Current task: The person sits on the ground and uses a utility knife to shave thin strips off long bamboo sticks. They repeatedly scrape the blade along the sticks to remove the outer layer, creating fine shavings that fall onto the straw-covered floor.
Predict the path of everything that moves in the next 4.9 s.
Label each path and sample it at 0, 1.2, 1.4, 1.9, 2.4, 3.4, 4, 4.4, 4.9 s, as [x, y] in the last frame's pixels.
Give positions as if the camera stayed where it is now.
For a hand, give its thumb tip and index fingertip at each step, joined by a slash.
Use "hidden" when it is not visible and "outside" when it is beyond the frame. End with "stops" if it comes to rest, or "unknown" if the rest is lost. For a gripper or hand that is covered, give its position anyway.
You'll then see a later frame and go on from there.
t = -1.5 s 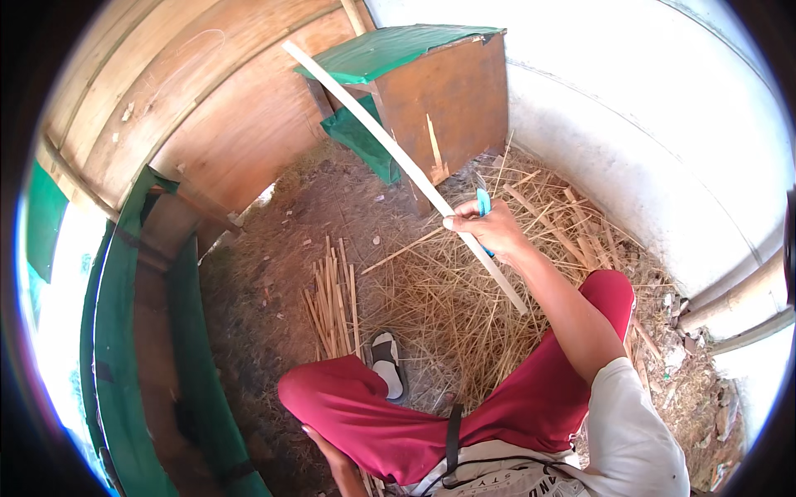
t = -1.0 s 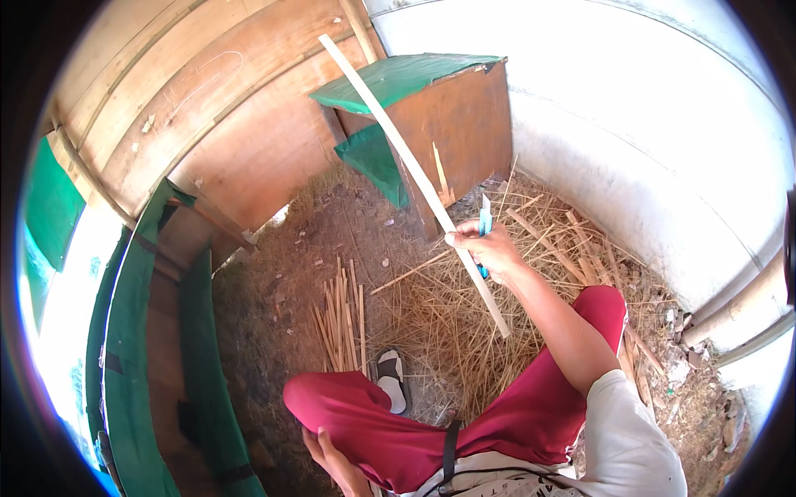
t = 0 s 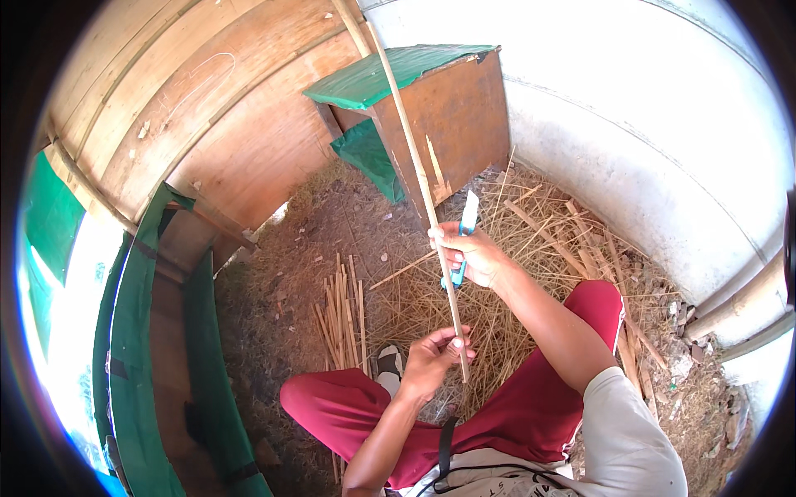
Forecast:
long flat bamboo strip: [432, 214] [439, 259] [436, 266] [438, 261] [424, 279] [439, 348] [418, 381] [400, 370] [410, 341]
blue utility knife: [461, 242] [472, 234] [469, 238] [469, 240] [466, 252] [494, 247] [495, 257] [477, 245] [489, 250]
left hand: [463, 340]/[467, 331] [429, 400]/[421, 396] [427, 384]/[416, 362] [437, 323]/[455, 330] [418, 332]/[425, 334] [432, 385]/[432, 393] [386, 481]/[387, 476] [389, 433]/[397, 438] [420, 362]/[420, 369]
right hand: [435, 232]/[430, 236] [438, 227]/[434, 235] [435, 235]/[434, 242] [435, 239]/[433, 242] [435, 254]/[433, 253] [484, 250]/[487, 253] [491, 256]/[492, 256] [469, 253]/[476, 254] [473, 257]/[488, 257]

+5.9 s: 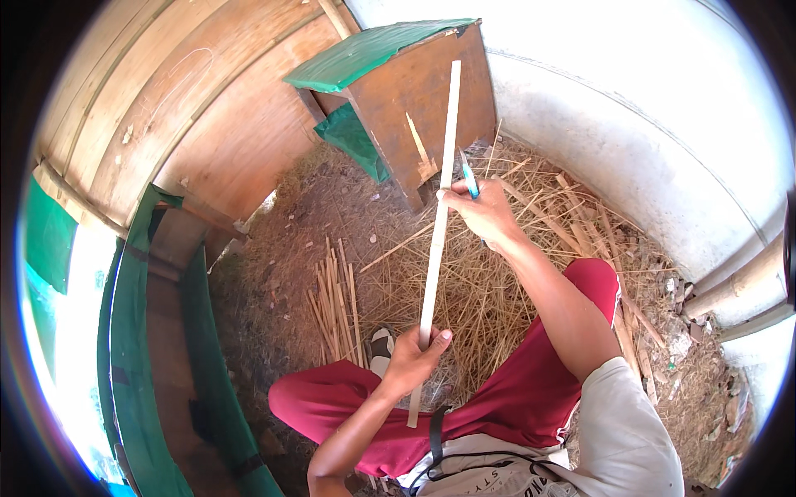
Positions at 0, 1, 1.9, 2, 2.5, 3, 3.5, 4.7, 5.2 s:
long flat bamboo strip: [437, 248] [410, 286] [377, 284] [380, 284] [410, 263] [409, 263] [415, 330] [394, 328] [400, 298]
blue utility knife: [474, 191] [449, 258] [453, 219] [453, 225] [445, 264] [448, 258] [488, 202] [474, 216] [439, 281]
left hand: [449, 332]/[438, 345] [442, 342]/[418, 344] [408, 358]/[380, 358] [410, 356]/[382, 357] [419, 332]/[406, 341] [424, 325]/[413, 328] [415, 371]/[410, 373] [411, 391]/[403, 398] [415, 368]/[400, 377]
right hand: [442, 196]/[443, 201] [440, 261]/[447, 264] [450, 231]/[454, 229] [449, 235]/[452, 233] [438, 271]/[443, 270] [442, 262]/[447, 262] [474, 211]/[476, 213] [465, 220]/[464, 224] [436, 289]/[438, 288]

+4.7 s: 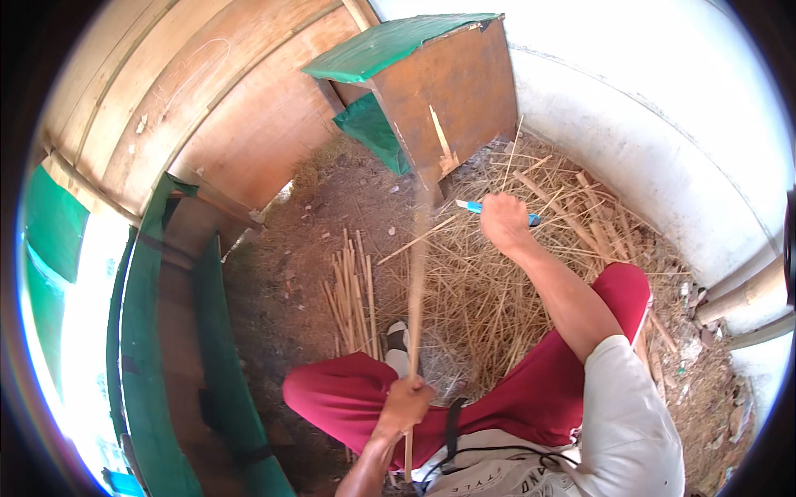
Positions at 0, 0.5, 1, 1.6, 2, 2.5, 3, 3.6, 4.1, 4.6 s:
long flat bamboo strip: [414, 323] [422, 293] [424, 307] [394, 305] [426, 288] [425, 305] [428, 353] [392, 343] [420, 334] [418, 348]
blue utility knife: [498, 212] [461, 277] [461, 271] [470, 222] [462, 266] [464, 257] [500, 222] [479, 209] [485, 203] [482, 199]
left hand: [429, 386]/[421, 393] [434, 363]/[419, 372] [440, 367]/[429, 372] [422, 387]/[398, 391] [448, 372]/[419, 372] [447, 384]/[423, 381] [421, 455]/[394, 450] [397, 455]/[372, 452] [406, 457]/[381, 456] [408, 462]/[382, 461]
right hand: [488, 216]/[487, 220] [458, 285]/[461, 284] [453, 273]/[459, 278] [464, 230]/[464, 231] [457, 275]/[461, 275] [461, 256]/[465, 260] [494, 220]/[496, 225] [457, 219]/[473, 226] [458, 206]/[464, 201] [469, 203]/[469, 203]

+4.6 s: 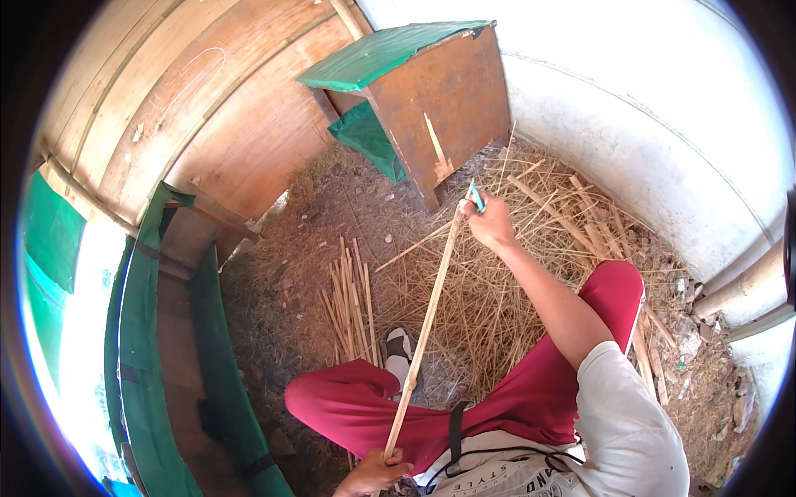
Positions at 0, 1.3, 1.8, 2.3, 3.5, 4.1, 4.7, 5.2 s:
long flat bamboo strip: [419, 350] [422, 327] [440, 303] [436, 237] [414, 199] [403, 207] [415, 182] [411, 186]
blue utility knife: [479, 203] [475, 241] [490, 212] [512, 195] [535, 173] [530, 171] [561, 161] [544, 167]
left hand: [413, 466]/[387, 465] [426, 436]/[400, 431] [435, 411]/[425, 407] [364, 344]/[355, 334] [347, 247]/[334, 237] [349, 248]/[338, 240] [282, 253]/[274, 241] [260, 259]/[265, 250]
right hand: [466, 207]/[466, 207] [444, 233]/[445, 237] [461, 209]/[462, 208] [484, 172]/[484, 175] [516, 143]/[513, 145] [504, 144]/[508, 152] [548, 131]/[550, 138] [530, 135]/[528, 146]

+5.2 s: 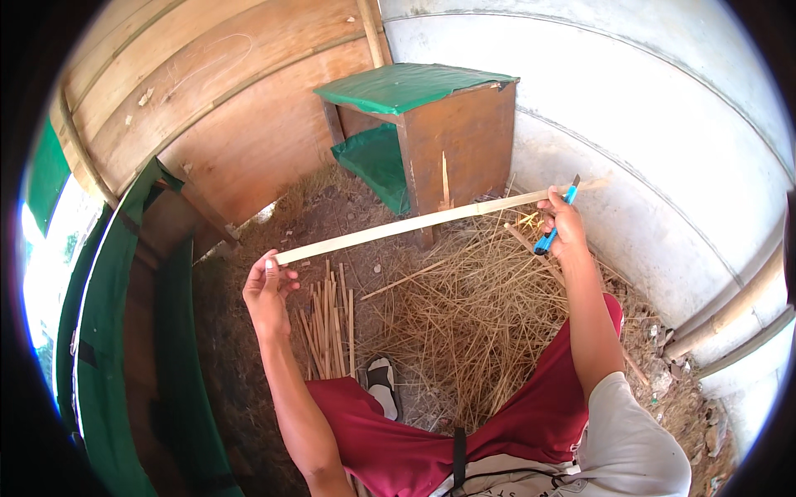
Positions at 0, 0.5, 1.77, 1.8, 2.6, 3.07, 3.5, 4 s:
long flat bamboo strip: [448, 215] [445, 217] [447, 219] [448, 219] [451, 219] [448, 221] [447, 222] [464, 213]
blue utility knife: [557, 216] [544, 222] [544, 222] [545, 222] [540, 224] [541, 230] [540, 226] [545, 221]
left hand: [271, 260]/[276, 252] [254, 264]/[257, 258] [256, 269]/[259, 260] [256, 269]/[259, 259] [262, 274]/[258, 265] [264, 277]/[259, 266] [267, 278]/[261, 263] [289, 278]/[279, 250]
right hand: [550, 187]/[545, 197] [535, 189]/[532, 200] [532, 193]/[528, 200] [532, 193]/[528, 199] [534, 192]/[524, 198] [533, 198]/[526, 203] [537, 198]/[526, 194] [540, 188]/[531, 189]

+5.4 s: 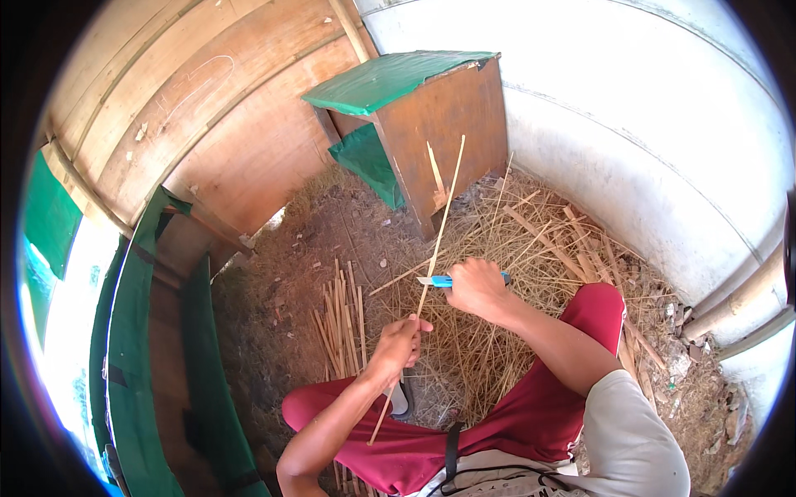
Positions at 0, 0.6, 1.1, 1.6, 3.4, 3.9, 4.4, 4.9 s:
long flat bamboo strip: [424, 292] [430, 271] [435, 257] [450, 230] [437, 327] [439, 350] [434, 355] [436, 360]
blue utility knife: [463, 281] [458, 262] [466, 249] [481, 226] [474, 280] [475, 287] [470, 291] [469, 294]
left hand: [413, 315]/[428, 329] [413, 306]/[434, 321] [388, 281]/[445, 296] [413, 349]/[427, 354] [448, 412]/[439, 420] [444, 420]/[437, 431] [438, 426]/[430, 434] [445, 431]/[436, 435]
right hand: [452, 287]/[461, 284] [439, 268]/[442, 279] [436, 245]/[435, 250] [452, 220]/[450, 224] [464, 282]/[467, 285] [467, 291]/[469, 292] [460, 297]/[463, 297] [460, 298]/[462, 299]

